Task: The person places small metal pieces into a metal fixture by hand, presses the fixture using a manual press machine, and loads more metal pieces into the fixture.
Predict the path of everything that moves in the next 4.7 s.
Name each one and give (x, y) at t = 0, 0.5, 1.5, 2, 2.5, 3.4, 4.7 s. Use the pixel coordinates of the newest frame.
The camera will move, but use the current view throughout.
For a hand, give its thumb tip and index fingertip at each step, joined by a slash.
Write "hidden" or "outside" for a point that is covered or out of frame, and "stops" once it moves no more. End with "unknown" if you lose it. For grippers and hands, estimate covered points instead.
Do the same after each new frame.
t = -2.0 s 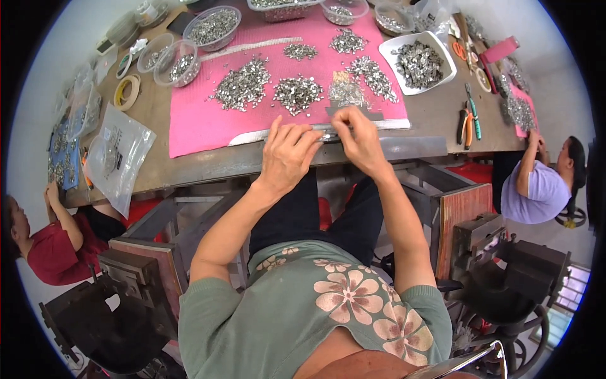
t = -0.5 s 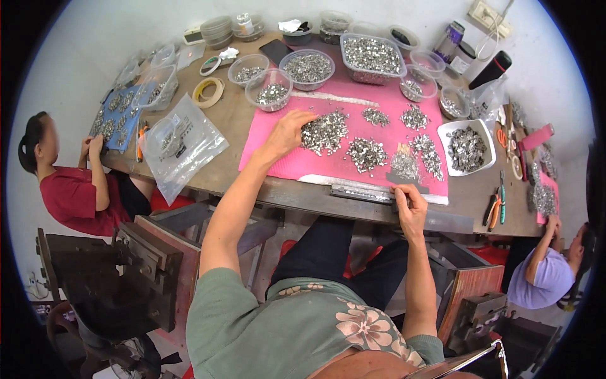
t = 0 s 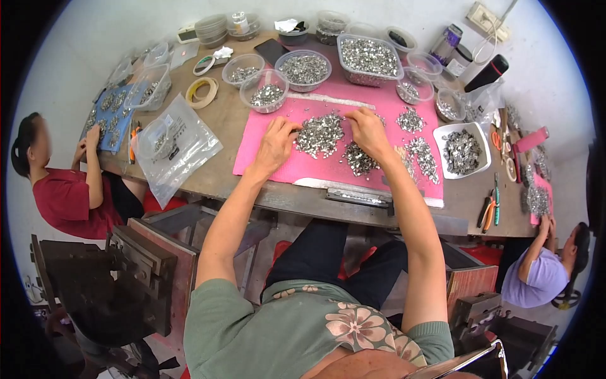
left hand: (294, 136)/(299, 126) (292, 132)/(296, 125) (318, 164)/(328, 161) (318, 175)/(322, 171) (320, 175)/(320, 171) (342, 195)/(343, 190) (340, 196)/(343, 190)
right hand: (349, 120)/(347, 116) (346, 121)/(347, 119) (386, 180)/(388, 177) (353, 196)/(355, 192) (353, 198)/(353, 193) (355, 177)/(357, 175) (357, 195)/(360, 192)

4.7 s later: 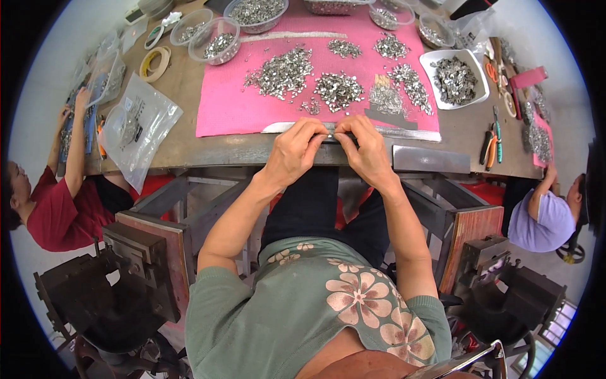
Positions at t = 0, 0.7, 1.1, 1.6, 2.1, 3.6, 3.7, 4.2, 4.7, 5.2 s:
left hand: (320, 138)/(322, 130) (320, 139)/(321, 131) (320, 138)/(322, 130) (292, 104)/(290, 99) (292, 101)/(290, 98) (332, 137)/(333, 131) (333, 138)/(333, 132) (301, 116)/(298, 111) (303, 106)/(299, 102) (302, 107)/(299, 104)
right hand: (339, 134)/(342, 130) (336, 135)/(340, 131) (337, 135)/(339, 130) (330, 122)/(330, 116) (334, 114)/(337, 111) (346, 137)/(349, 132) (346, 136)/(350, 132) (347, 136)/(348, 134) (347, 136)/(348, 132) (346, 137)/(343, 131)

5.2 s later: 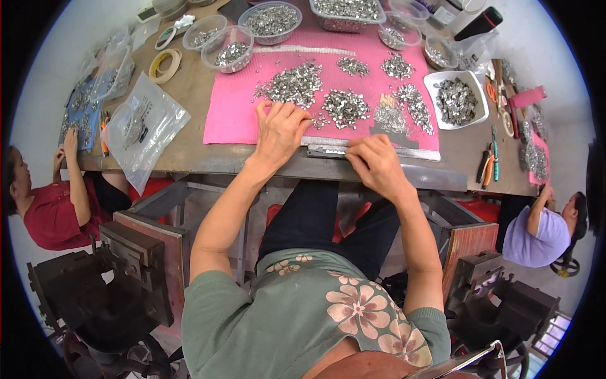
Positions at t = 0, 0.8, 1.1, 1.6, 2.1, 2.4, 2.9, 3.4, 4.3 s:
long metal fixture: (343, 153) (352, 153) stops
left hand: (309, 121)/(307, 118) (341, 150)/(340, 146) (346, 151)/(345, 148) (348, 137)/(349, 134) (352, 133)/(352, 129) (350, 133)/(349, 128) (339, 132)/(339, 128) (346, 147)/(347, 143) (347, 156)/(349, 148)
right hand: (351, 153)/(348, 147) (330, 116)/(332, 112) (350, 130)/(352, 127) (361, 133)/(361, 128) (371, 134)/(370, 130) (363, 134)/(360, 127) (356, 134)/(357, 129) (362, 153)/(365, 148) (360, 155)/(362, 150)

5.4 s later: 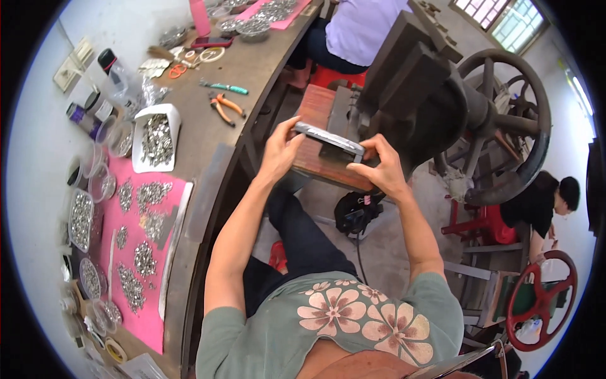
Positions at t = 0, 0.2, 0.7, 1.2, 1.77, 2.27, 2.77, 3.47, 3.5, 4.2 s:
long metal fixture: (329, 140) (348, 134) (351, 133) (359, 131) (362, 127) (360, 128) (360, 138) (190, 251) (189, 253) (183, 255)
black press handwheel: (494, 126) (494, 126) (494, 126) (495, 127) (494, 126) (493, 124) (488, 119) (409, 183) stops
left hand: (300, 138)/(298, 119) (334, 116)/(337, 102) (352, 151)/(343, 118) (362, 160)/(350, 118) (367, 153)/(356, 113) (355, 138)/(349, 108) (354, 143)/(357, 125) (195, 264)/(182, 260) (192, 268)/(180, 265) (182, 273)/(171, 271)
right hand: (346, 169)/(357, 149) (346, 169)/(370, 157) (495, 208)/(509, 208) (530, 146)/(531, 146) (525, 152)/(528, 153) (523, 160)/(533, 159) (540, 108)/(549, 96) (211, 230)/(190, 223) (208, 232)/(188, 227) (194, 246)/(173, 230)

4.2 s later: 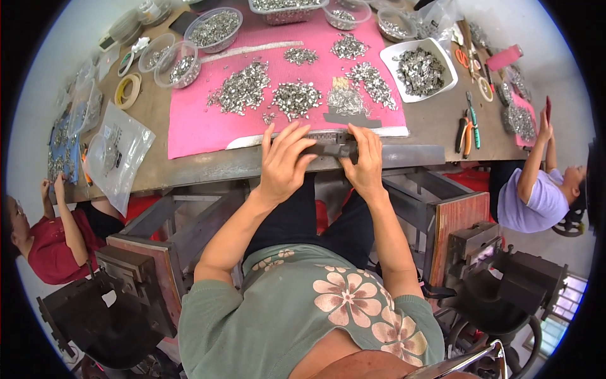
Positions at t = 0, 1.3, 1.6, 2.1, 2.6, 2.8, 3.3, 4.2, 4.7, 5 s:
long metal fixture: (327, 146) (286, 146) (282, 145) stops
left hand: (306, 153)/(306, 140) (299, 155)/(293, 132) (319, 145)/(315, 115) (365, 132)/(373, 115) (369, 109)/(370, 104) (370, 110)/(372, 107) (331, 119)/(331, 116) (327, 136)/(322, 129) (372, 104)/(371, 99) (366, 100)/(367, 97)
right hand: (335, 152)/(349, 125) (420, 78)/(423, 74) (393, 112)/(396, 97) (382, 138)/(380, 121) (388, 120)/(387, 114) (383, 119)/(382, 113) (384, 123)/(387, 119) (385, 114)/(390, 114) stops

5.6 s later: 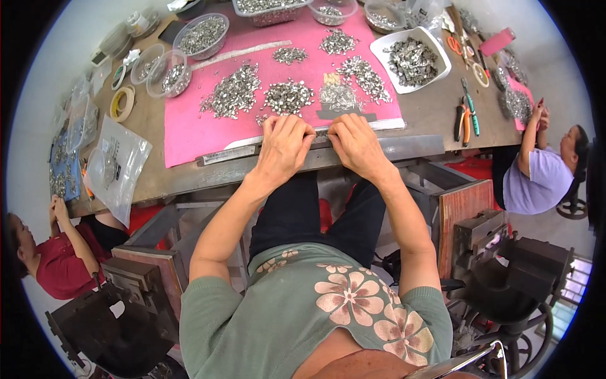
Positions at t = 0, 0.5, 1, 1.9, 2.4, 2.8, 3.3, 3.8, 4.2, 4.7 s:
left hand: (310, 137)/(310, 133) (277, 126)/(276, 110) (262, 146)/(259, 126) (244, 116)/(242, 113) (275, 141)/(273, 139) (282, 143)/(279, 139) (280, 143)/(276, 137) (245, 125)/(243, 122) (253, 119)/(251, 115) (253, 121)/(251, 119)
right hand: (332, 137)/(334, 132) (332, 135)/(333, 129) (326, 124)/(325, 119) (262, 119)/(262, 116) (269, 114)/(270, 112) (270, 119)/(269, 116) (275, 117)/(276, 115) (294, 141)/(295, 137) (266, 112)/(262, 108) (262, 108)/(261, 105)

